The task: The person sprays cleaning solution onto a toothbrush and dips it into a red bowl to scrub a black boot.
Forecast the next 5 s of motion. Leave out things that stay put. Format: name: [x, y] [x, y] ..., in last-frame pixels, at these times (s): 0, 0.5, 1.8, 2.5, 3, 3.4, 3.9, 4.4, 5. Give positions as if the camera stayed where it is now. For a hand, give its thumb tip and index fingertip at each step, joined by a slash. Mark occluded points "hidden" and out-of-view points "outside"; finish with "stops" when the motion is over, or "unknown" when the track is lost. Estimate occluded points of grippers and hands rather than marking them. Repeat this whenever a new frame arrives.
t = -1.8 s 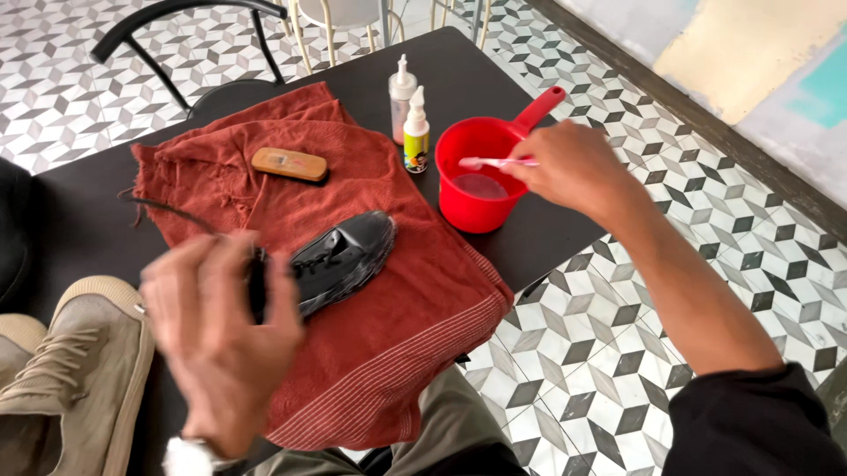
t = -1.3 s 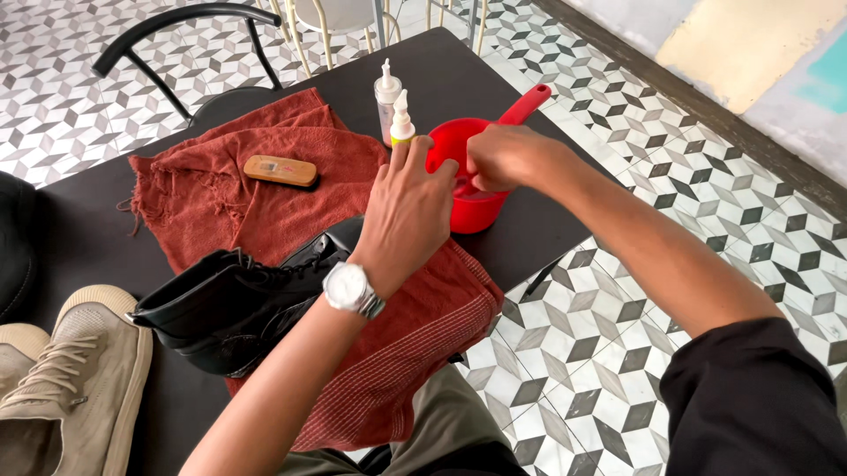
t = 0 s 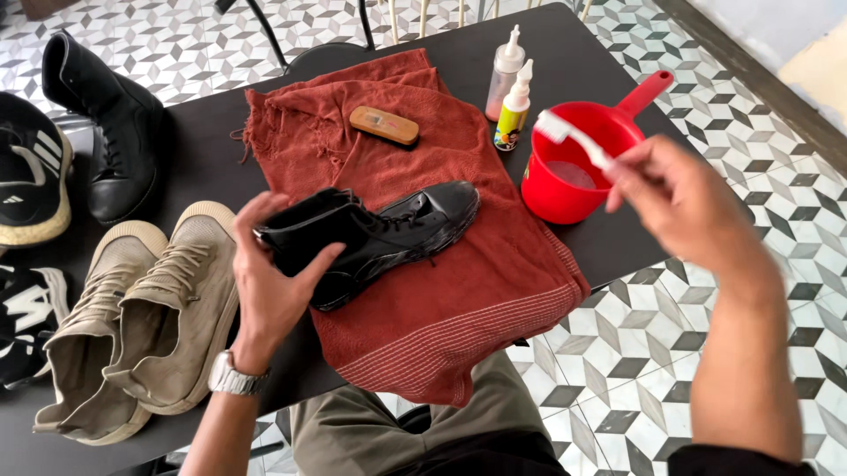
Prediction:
white and pink toothbrush: [593, 152] [479, 235] [490, 200] [483, 195] [481, 205] [482, 209] [456, 220] [437, 233] [434, 234]
black lace-up boot: [364, 245] [371, 245] [349, 222] [355, 225] [356, 228] [351, 222] stops
left hand: [336, 243]/[263, 194] [361, 214]/[358, 211] [298, 191]/[305, 220] [295, 212]/[305, 241] [294, 213]/[304, 242] [285, 202]/[297, 233] [293, 210]/[304, 240] stops
right hand: [611, 181]/[610, 189] [489, 254]/[490, 259] [490, 225]/[485, 212] [481, 219]/[478, 210] [476, 226]/[476, 217] [485, 230]/[487, 211] [454, 247]/[456, 229] [435, 264]/[436, 246] [430, 267]/[429, 250]

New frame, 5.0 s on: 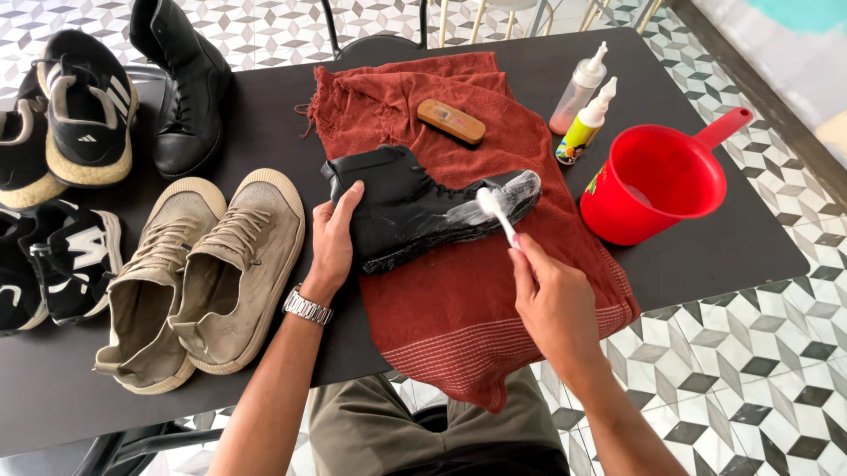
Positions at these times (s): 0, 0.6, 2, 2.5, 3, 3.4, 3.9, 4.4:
white and pink toothbrush: [510, 233] [469, 233] [450, 245] [446, 242] [421, 236] [406, 243] [421, 229] [415, 233]
black lace-up boot: [417, 208] [418, 204] [407, 192] stops
left hand: [364, 184]/[368, 220] [353, 185]/[359, 220] [346, 169]/[358, 207] [344, 172]/[354, 209] [343, 172]/[359, 212] stops
right hand: [502, 265]/[500, 247] [475, 258]/[477, 241] [451, 272]/[449, 254] [446, 271]/[444, 255] [419, 265]/[414, 251] [423, 257]/[421, 245] [420, 256]/[416, 244] [416, 256]/[413, 246]

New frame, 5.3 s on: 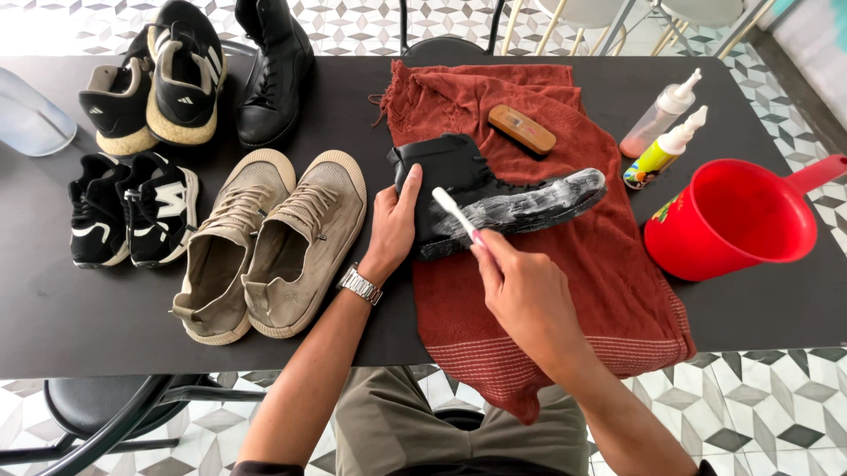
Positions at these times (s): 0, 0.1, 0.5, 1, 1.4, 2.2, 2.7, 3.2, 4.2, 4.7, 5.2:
white and pink toothbrush: [471, 230] [458, 240] [486, 230] [471, 255] [473, 266] [511, 232] [498, 240] [487, 253] [560, 242] [566, 245] [600, 229]
right hand: [481, 248]/[481, 238] [471, 262]/[466, 248] [493, 256]/[490, 246] [474, 283]/[469, 272] [488, 281]/[482, 268] [506, 260]/[503, 259] [496, 263]/[494, 263] [499, 271]/[495, 271] [551, 267]/[550, 262] [563, 263]/[560, 261] [607, 246]/[601, 243]

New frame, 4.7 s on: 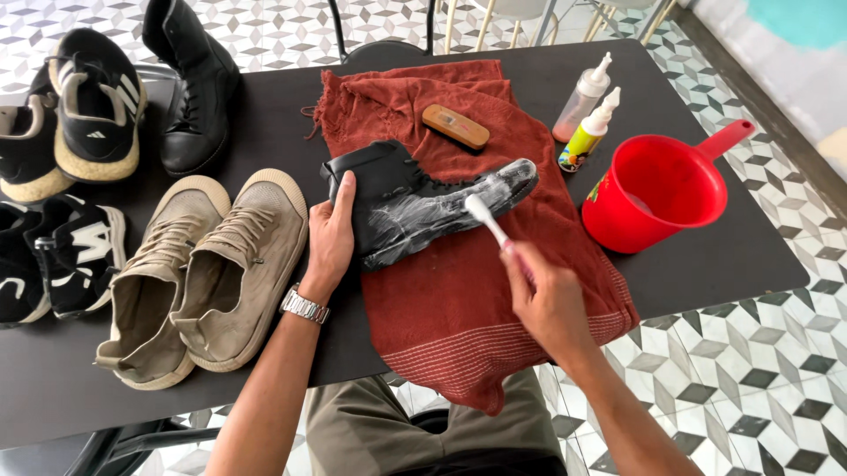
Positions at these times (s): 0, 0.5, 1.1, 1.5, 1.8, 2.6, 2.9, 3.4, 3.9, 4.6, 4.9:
white and pink toothbrush: [500, 237] [530, 218] [540, 223] [554, 229] [564, 219] [538, 212] [544, 216] [561, 216] [572, 216] [558, 256] [588, 240]
black lace-up boot: [416, 204] [411, 206] [415, 210] [424, 224] stops
left hand: [352, 183]/[364, 223] [350, 181]/[362, 224] [351, 185]/[360, 231] [370, 197]/[369, 249] [376, 199]/[364, 252] [379, 197]/[360, 251] [377, 199]/[361, 252] [378, 201]/[363, 254] [376, 200]/[365, 252] [367, 191]/[364, 243] [371, 196]/[364, 246]
right hand: [500, 255]/[498, 253] [537, 233]/[533, 231] [549, 236]/[539, 237] [550, 250]/[548, 253] [559, 242]/[558, 243] [546, 220]/[546, 237] [550, 232]/[547, 245] [560, 236]/[556, 243] [571, 233]/[570, 236] [564, 274]/[556, 271] [585, 257]/[579, 259]

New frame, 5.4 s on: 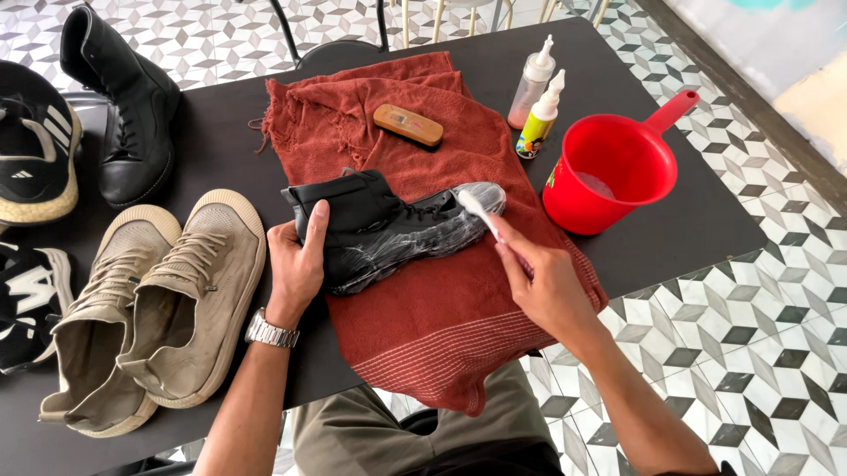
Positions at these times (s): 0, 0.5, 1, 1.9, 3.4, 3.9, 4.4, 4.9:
white and pink toothbrush: [494, 229] [521, 216] [505, 244] [476, 241] [446, 256] [423, 261] [416, 252] [405, 250]
left hand: [323, 205]/[321, 259] [315, 199]/[321, 252] [304, 197]/[313, 239] [323, 202]/[326, 244] [319, 203]/[326, 253] [318, 200]/[327, 249] [318, 200]/[331, 244] [318, 198]/[330, 242]
right hand: [512, 242]/[496, 212] [523, 237]/[515, 203] [505, 266]/[495, 234] [490, 255]/[481, 230] [456, 278]/[448, 262] [439, 278]/[432, 260] [429, 267]/[422, 255] [416, 269]/[411, 255]

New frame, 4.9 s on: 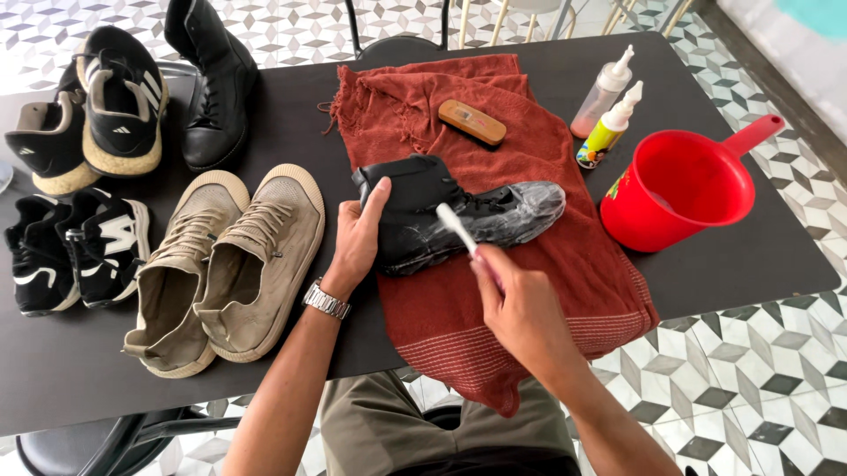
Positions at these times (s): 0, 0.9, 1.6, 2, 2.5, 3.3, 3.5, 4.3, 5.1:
white and pink toothbrush: [470, 243] [430, 257] [447, 249] [424, 264] [441, 259] [435, 264] [441, 249] [428, 234] [430, 239]
black lace-up boot: [443, 213] [443, 208] [438, 203] [431, 193] [431, 186] [434, 186] [433, 185] [435, 189] [441, 198]
left hand: [387, 184]/[390, 228] [376, 177]/[387, 225] [377, 173]/[386, 211] [364, 155]/[382, 204] [361, 159]/[384, 203] [361, 162]/[381, 201] [359, 163]/[378, 204] [360, 167]/[378, 212] [375, 171]/[383, 218]
right hand: [480, 263]/[474, 250] [444, 268]/[443, 268] [448, 276]/[449, 277] [442, 274]/[443, 272] [457, 271]/[457, 270] [449, 276]/[449, 275] [450, 268]/[452, 265] [438, 251]/[446, 255] [442, 258]/[449, 260]

